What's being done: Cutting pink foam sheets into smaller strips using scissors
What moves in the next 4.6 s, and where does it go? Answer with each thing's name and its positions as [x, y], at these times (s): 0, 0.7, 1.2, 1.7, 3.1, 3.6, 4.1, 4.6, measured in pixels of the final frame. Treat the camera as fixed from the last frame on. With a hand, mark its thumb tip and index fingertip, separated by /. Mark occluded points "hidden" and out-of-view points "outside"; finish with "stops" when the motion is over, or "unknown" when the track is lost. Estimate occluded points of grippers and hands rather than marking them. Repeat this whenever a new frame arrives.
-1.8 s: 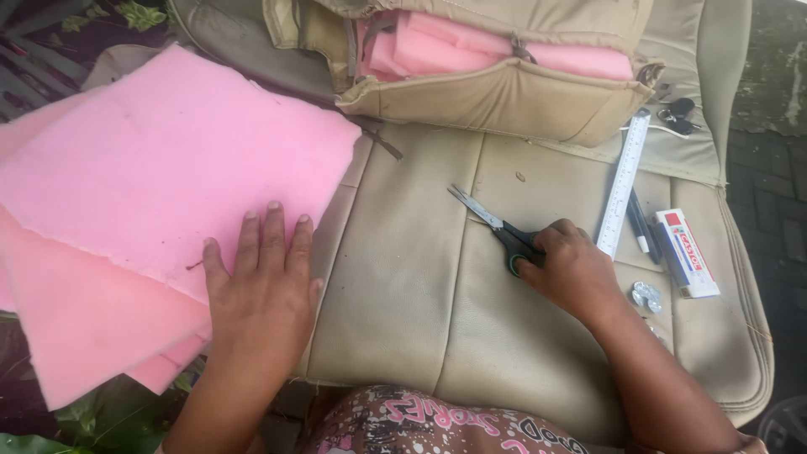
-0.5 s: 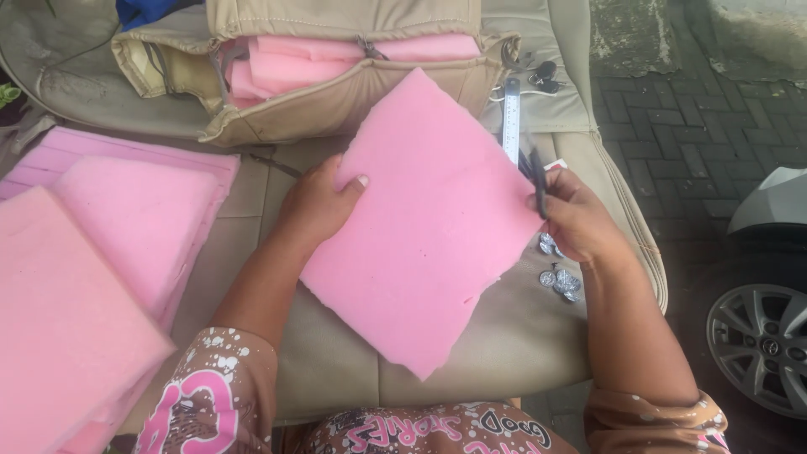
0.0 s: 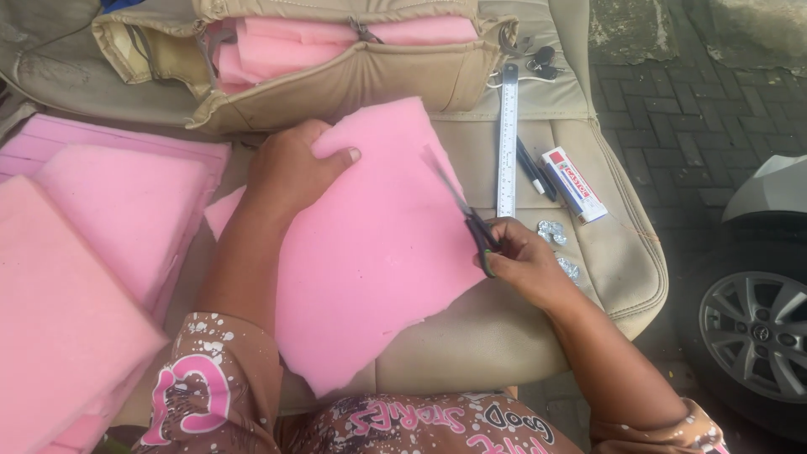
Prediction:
black-handled scissors: [469, 214] [497, 283] [485, 272] [482, 267] [474, 267] [478, 276] [484, 270] [491, 287]
pink foam sheet: [372, 240] [343, 208] [347, 206] [349, 208] [358, 221] [362, 222] [365, 220] [369, 226]
left hand: [351, 154]/[338, 136] [273, 140]/[256, 134] [277, 141]/[257, 130] [282, 144]/[262, 132] [315, 157]/[292, 141] [322, 161]/[298, 142] [317, 165]/[292, 137] [333, 172]/[309, 143]
right hand: [476, 259]/[485, 249] [522, 340]/[522, 309] [500, 317]/[503, 310] [496, 310]/[504, 307] [476, 304]/[484, 305] [470, 303]/[483, 307] [486, 300]/[483, 294] [469, 299]/[464, 291]

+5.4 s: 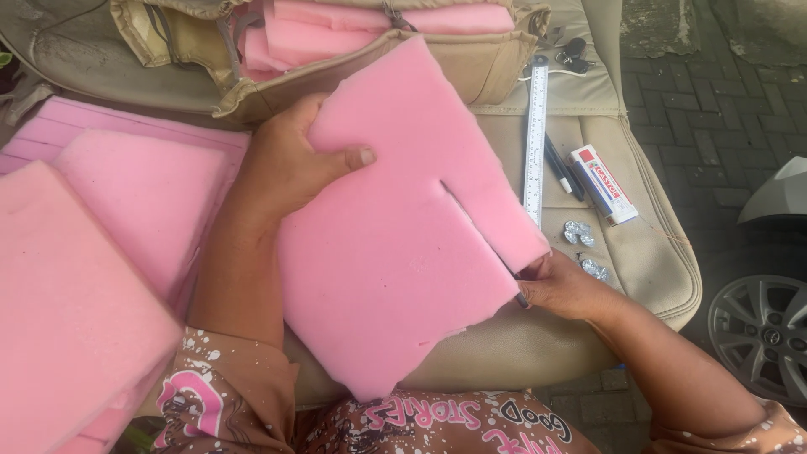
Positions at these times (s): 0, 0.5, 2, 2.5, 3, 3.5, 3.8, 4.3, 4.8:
black-handled scissors: [517, 290] [504, 254] [478, 220] [474, 223] [477, 216] [480, 214] [477, 213] [474, 208] [476, 205]
pink foam sheet: [403, 222] [397, 228] [408, 228] [409, 239] [408, 238] [416, 251] [414, 259] [414, 265] [414, 273]
left hand: [376, 157]/[349, 110] [382, 166]/[363, 117] [387, 141]/[386, 139] [396, 160]/[393, 162] [386, 165]/[378, 136] [420, 174]/[415, 96] [430, 199]/[429, 129] [438, 202]/[423, 114] [430, 172]/[436, 168]
right hand: [496, 291]/[486, 282] [510, 285]/[495, 283] [487, 251]/[470, 224] [483, 261]/[471, 235] [490, 256]/[489, 233] [488, 260]/[483, 221] [475, 253]/[474, 226] [472, 246]/[477, 232] [487, 246]/[484, 233]

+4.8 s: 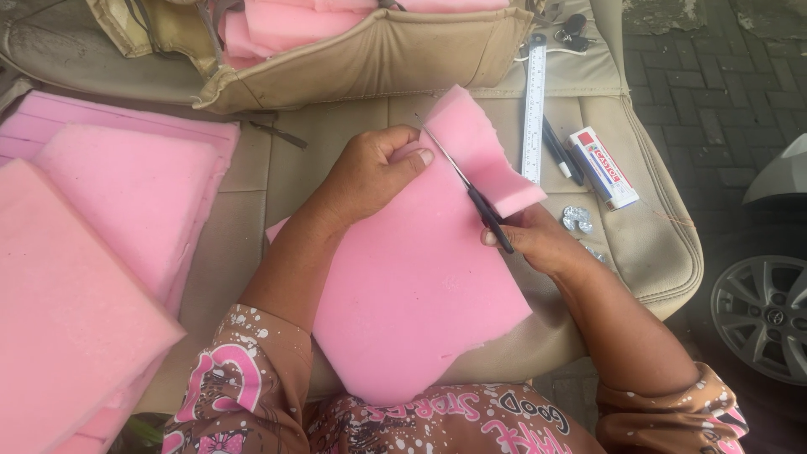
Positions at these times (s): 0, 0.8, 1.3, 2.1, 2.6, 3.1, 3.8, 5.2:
black-handled scissors: [472, 190] [466, 195] [518, 159] [613, 170] [627, 193] [529, 188] [527, 258] [496, 259]
pink foam sheet: [409, 262] [406, 269] [381, 226] [402, 179] [418, 228] [375, 170] [364, 175] [348, 191]
long pink foam strip: hidden [480, 158] [575, 201] stops
left hand: [422, 157]/[429, 153] [420, 174]/[429, 178] [307, 92]/[310, 94] [292, 104]/[230, 57] [408, 191]/[358, 84] [267, 116]/[265, 91] [234, 96]/[259, 77] [258, 121]/[273, 92]
right hand: [483, 232]/[480, 219] [464, 234]/[472, 235] [517, 206]/[505, 192] [527, 207]/[537, 187] [531, 220]/[545, 204] [501, 237]/[488, 211] [528, 316]/[527, 304] [498, 308]/[537, 290]

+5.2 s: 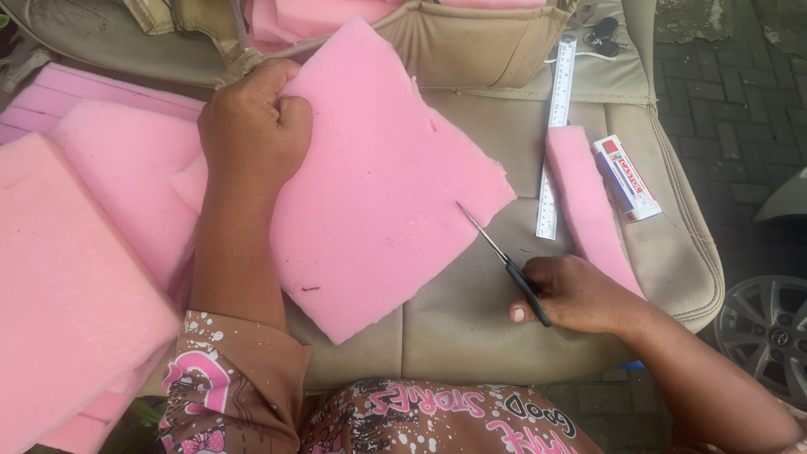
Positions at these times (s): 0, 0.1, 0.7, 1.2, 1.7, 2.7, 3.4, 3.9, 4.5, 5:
black-handled scissors: [509, 264] [506, 262] [497, 259] [509, 272] [496, 266] [495, 267] [496, 273] [499, 276] [496, 283] [491, 283]
pink foam sheet: [366, 187] [366, 190] [368, 193] [372, 195] [377, 205] [383, 211] [387, 216] [382, 212] [391, 223] [395, 234]
left hand: [280, 109]/[297, 80] [288, 111]/[302, 77] [294, 117]/[311, 81] [287, 114]/[303, 78] [312, 117]/[320, 101] [329, 122]/[336, 96] [345, 116]/[345, 89] [340, 108]/[334, 82] [365, 133]/[363, 109] [384, 141]/[378, 116]
right hand: [509, 313]/[550, 298] [504, 315]/[542, 294] [498, 309]/[534, 296] [508, 322]/[520, 298] [494, 308]/[518, 306] [482, 298]/[507, 301] [485, 315]/[504, 302] [492, 316]/[512, 301] [478, 306]/[499, 301] [475, 317]/[492, 311]

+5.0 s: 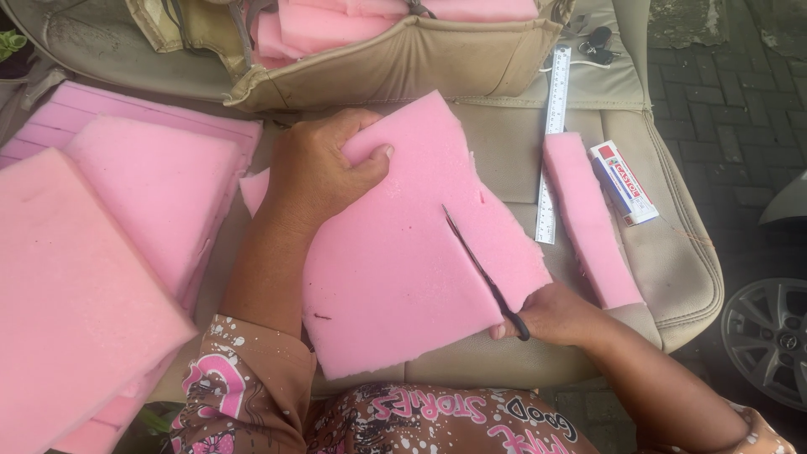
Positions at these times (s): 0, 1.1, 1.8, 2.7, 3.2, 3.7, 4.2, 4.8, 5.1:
black-handled scissors: [492, 288] [498, 294] [494, 238] [498, 317] [493, 280] [485, 298] [482, 292] [506, 250] [514, 237]
pink foam sheet: [397, 240] [390, 233] [401, 173] [414, 163] [398, 173] [420, 163] [412, 168] [412, 180] [411, 192]
left hand: [385, 150]/[380, 126] [428, 161]/[362, 75] [487, 253]/[520, 225] [445, 282]/[463, 273] [451, 273]/[443, 311] [455, 289]/[442, 319] [446, 286]/[441, 319] [460, 294]/[448, 276] [453, 301]/[441, 273]
right hand: [476, 321]/[494, 314] [466, 298]/[477, 293] [499, 296]/[515, 309] [468, 319]/[462, 320] [480, 325]/[436, 318] [501, 364]/[427, 331] [455, 351]/[442, 340] [488, 277]/[466, 259] [505, 261]/[480, 235]

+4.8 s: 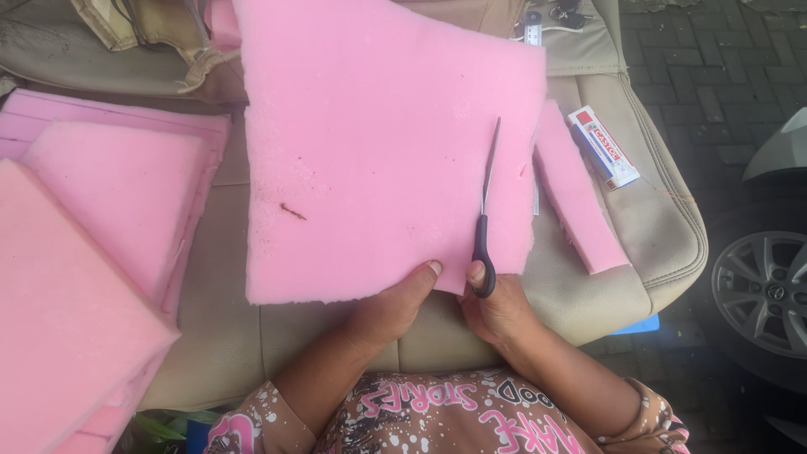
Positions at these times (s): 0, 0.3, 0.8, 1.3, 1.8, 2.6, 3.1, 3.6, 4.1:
black-handled scissors: [482, 217] [489, 203] [472, 200] [488, 222] [472, 219] [469, 220] [473, 213] [466, 204] [471, 203]
pink foam sheet: [385, 158] [384, 170] [360, 180] [402, 221] [401, 240] [400, 252] [407, 264] stops
left hand: [443, 268]/[430, 252] [436, 276]/[423, 250] [428, 286]/[416, 245] [400, 134]/[377, 36] [402, 126]/[420, 87] [397, 151]/[399, 92] [423, 176]/[411, 80] stops
right hand: [465, 245]/[444, 231] [481, 228]/[456, 206] [463, 233]/[458, 225] [487, 266]/[493, 248] [496, 263]/[522, 264] [478, 264]/[487, 253] [473, 262]/[479, 242] [448, 242]/[444, 215] [471, 246]/[473, 242]

